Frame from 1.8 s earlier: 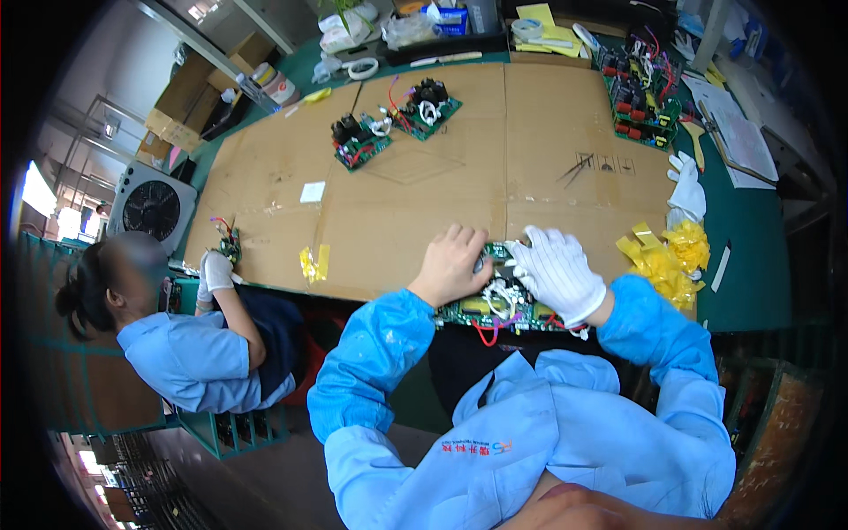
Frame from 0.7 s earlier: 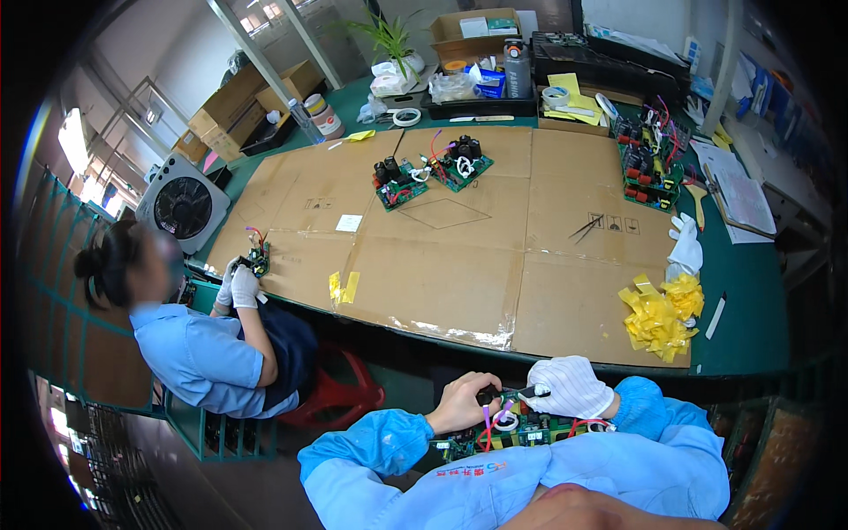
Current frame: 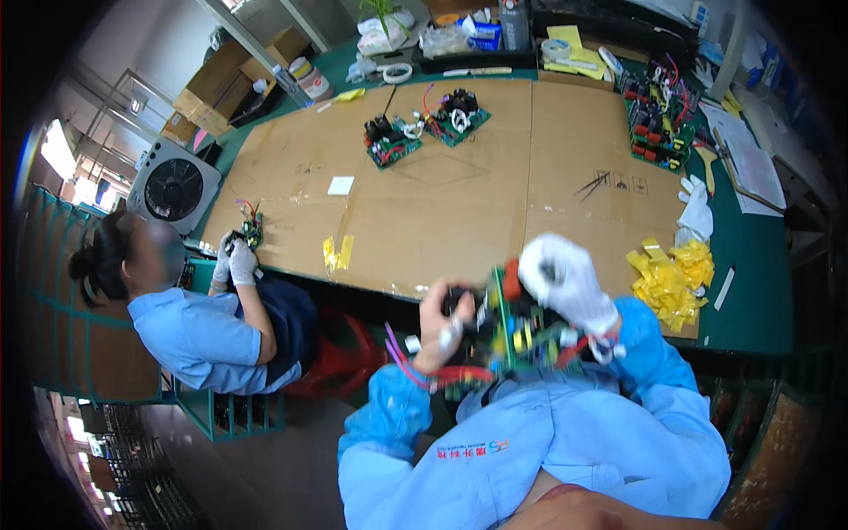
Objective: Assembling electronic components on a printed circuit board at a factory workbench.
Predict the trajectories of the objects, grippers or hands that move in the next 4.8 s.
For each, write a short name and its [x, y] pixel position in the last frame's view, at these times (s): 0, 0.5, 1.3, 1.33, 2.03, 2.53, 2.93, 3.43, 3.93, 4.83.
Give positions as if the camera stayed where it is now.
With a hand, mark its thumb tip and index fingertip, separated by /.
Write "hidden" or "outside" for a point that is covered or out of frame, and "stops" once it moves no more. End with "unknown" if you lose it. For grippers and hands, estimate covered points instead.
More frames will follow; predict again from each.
green circuit board with capacitors and wires: [466, 347] [500, 258] [498, 252] [498, 253] [499, 260] [497, 263] [497, 265] [500, 262] [509, 257] [506, 266]
green circuit board with capacitors and wires: [533, 325] [612, 210] [597, 201] stops
strip of yellow tape: hidden hidden hidden hidden hidden [508, 283] [509, 285] [568, 213] hidden hidden
left hand: [470, 297]/[467, 286] [496, 218]/[491, 210] [508, 296]/[513, 277] [511, 303]/[516, 282] [517, 308]/[524, 276] [513, 310]/[521, 287] [512, 312]/[522, 289] [513, 309]/[522, 288] [513, 258]/[515, 221] [525, 252]/[522, 217]
right hand: [526, 274]/[529, 269] [606, 178]/[601, 180] [560, 291]/[553, 257] [553, 290]/[545, 254] [568, 274]/[571, 258] [548, 305]/[538, 283] [550, 303]/[536, 283] [606, 245]/[596, 221] [608, 281]/[613, 260] [550, 284]/[548, 264]

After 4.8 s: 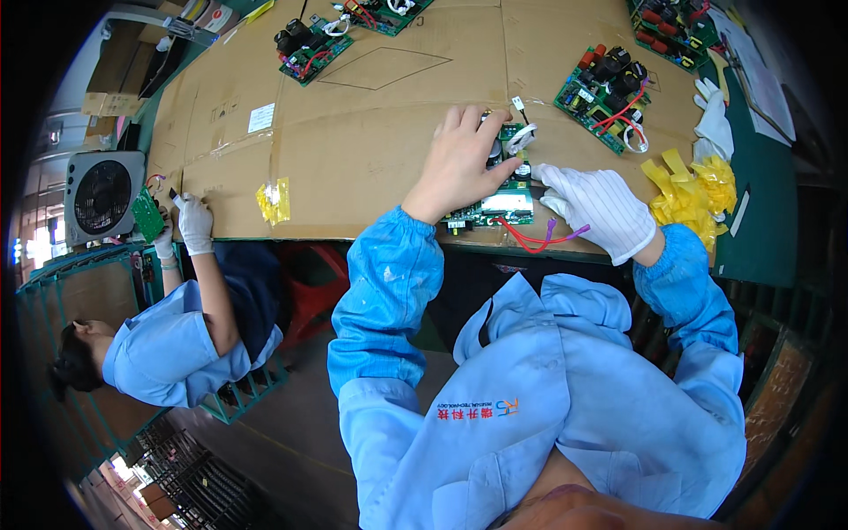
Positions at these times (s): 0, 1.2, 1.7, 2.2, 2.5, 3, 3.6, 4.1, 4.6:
green circuit board with capacitors and wires: [490, 182] [489, 184] [486, 166] [498, 180] [498, 183] [500, 180] [500, 180] [503, 192] [532, 190]
left hand: [514, 161]/[505, 116] [512, 160]/[503, 115] [523, 207]/[541, 172] [522, 237]/[521, 226] [521, 236]/[522, 227] [521, 237]/[519, 230] [519, 241]/[519, 233] [484, 271]/[490, 262] [440, 278]/[461, 258]
right hand: [550, 201]/[545, 175] [555, 190]/[527, 168] [700, 216]/[699, 192] [516, 157]/[519, 135] [525, 146]/[529, 127] [545, 188]/[531, 168] [554, 172]/[531, 144] [697, 223]/[697, 198] [612, 208]/[624, 168]

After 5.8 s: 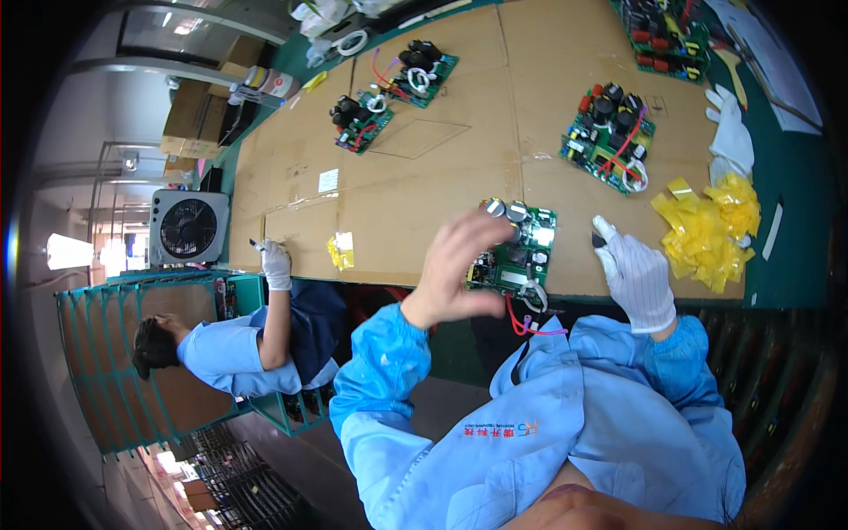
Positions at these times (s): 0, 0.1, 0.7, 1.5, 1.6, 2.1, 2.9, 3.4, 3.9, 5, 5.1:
green circuit board with capacitors and wires: [511, 248] [508, 251] [357, 180] [312, 170] stops
green circuit board with capacitors and wires: [608, 138] [608, 138] [608, 138] [608, 138] [608, 138] [581, 154] [481, 243] [483, 242] [514, 243] stops
left hand: [511, 310]/[509, 231] [508, 268]/[503, 204] [335, 183]/[328, 191] [363, 126]/[340, 119] [475, 112]/[458, 83] [586, 120]/[575, 100] [487, 241]/[488, 230] [489, 255]/[490, 230] [518, 231]/[514, 190] [525, 224]/[521, 188] [524, 222]/[520, 187]
right hand: [601, 253]/[601, 218] [600, 253]/[599, 218] [602, 253]/[599, 223] [592, 254]/[601, 226] [591, 254]/[600, 226] [593, 253]/[598, 222] [577, 269]/[573, 247] [518, 280]/[537, 213] [548, 216]/[536, 183] [567, 250]/[551, 230] [565, 248]/[551, 229]

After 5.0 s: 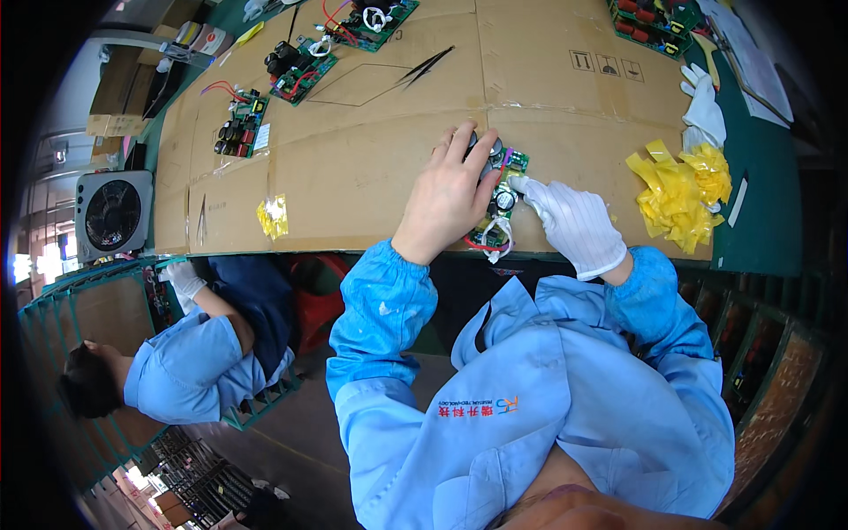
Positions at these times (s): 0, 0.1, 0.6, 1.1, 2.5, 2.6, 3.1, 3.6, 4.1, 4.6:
green circuit board with capacitors and wires: [490, 192] [489, 192] [489, 192] [493, 194] [463, 187] [466, 185] [467, 193] [466, 206] stops
strip of yellow tape: hidden hidden hidden hidden [492, 191] [492, 191] [492, 191] [492, 191] [462, 232] [469, 235]
left hand: [495, 174]/[492, 134] [494, 172]/[491, 133] [495, 173]/[494, 132] [500, 173]/[489, 138] [427, 220]/[453, 204] [430, 218]/[454, 203] [429, 217]/[439, 205] [463, 187]/[465, 150] [469, 191]/[475, 159] [472, 192]/[474, 150]
right hand: [536, 204]/[519, 183] [534, 202]/[519, 182] [537, 189]/[518, 167] [686, 211]/[687, 184] [503, 150]/[504, 123] [480, 165]/[473, 127] [532, 201]/[516, 179] [534, 230]/[509, 211] [506, 249]/[478, 230] [530, 259]/[511, 230]

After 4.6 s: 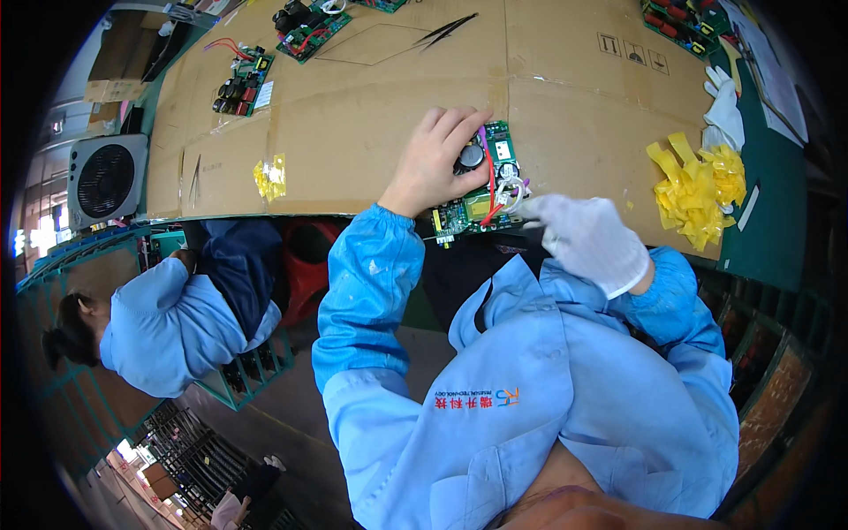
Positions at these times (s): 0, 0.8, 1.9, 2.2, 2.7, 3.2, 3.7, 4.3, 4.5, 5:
green circuit board with capacitors and wires: [476, 180] [478, 181] [483, 180] [488, 179] [485, 178] [485, 179] [486, 177] [418, 119] [387, 127] [295, 116]
strip of yellow tape: [480, 207] [480, 207] [488, 204] [603, 161] hidden hidden hidden hidden hidden hidden
left hand: [486, 161]/[493, 117] [486, 160]/[491, 123] [485, 158]/[488, 122] [491, 158]/[495, 123] [490, 148]/[491, 117] [494, 153]/[495, 123] [494, 156]/[495, 123] [424, 106]/[428, 92] [386, 98]/[397, 93] [293, 94]/[279, 80]
right hand: [542, 236]/[526, 205] [543, 209]/[533, 188] [548, 220]/[519, 194] [637, 195]/[624, 164] [602, 194]/[597, 166] [549, 202]/[542, 177] [604, 175]/[592, 154] [664, 193]/[667, 158] [629, 185]/[630, 149] [608, 185]/[606, 154]

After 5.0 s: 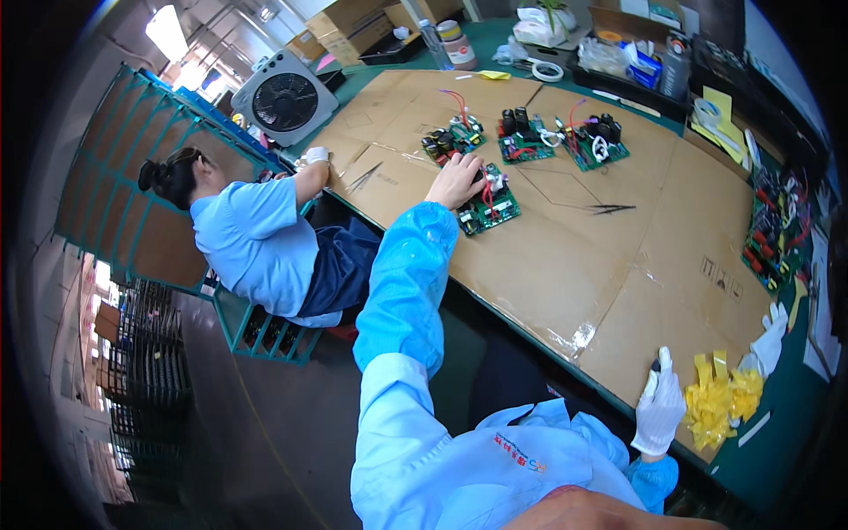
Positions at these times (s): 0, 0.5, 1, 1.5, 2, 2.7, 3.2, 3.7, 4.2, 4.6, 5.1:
green circuit board with yellow tape and red wires: hidden hidden [783, 216] [782, 199] [606, 354] [633, 333] [626, 345] [624, 351] [635, 349] [633, 359] [676, 317]
green circuit board with yellow tape and red wires: hidden hidden hidden hidden [625, 288] [597, 293] stops
left hand: [486, 179]/[483, 162] [616, 184]/[628, 171] [766, 244]/[766, 214] [774, 202]/[762, 196] [596, 352]/[604, 329] [624, 349]/[620, 328] [629, 363]/[623, 334] [611, 391]/[625, 345] [626, 384]/[631, 341] [612, 403]/[633, 363] [656, 334]/[667, 307]
right hand: [657, 373]/[667, 349] [645, 374]/[664, 351] [637, 374]/[655, 353] [649, 372]/[662, 351] [682, 376]/[689, 357] [703, 357]/[709, 339] [702, 357]/[708, 336] [694, 355]/[700, 336] [704, 375]/[712, 356] [700, 376]/[708, 356] [711, 398]/[725, 380]

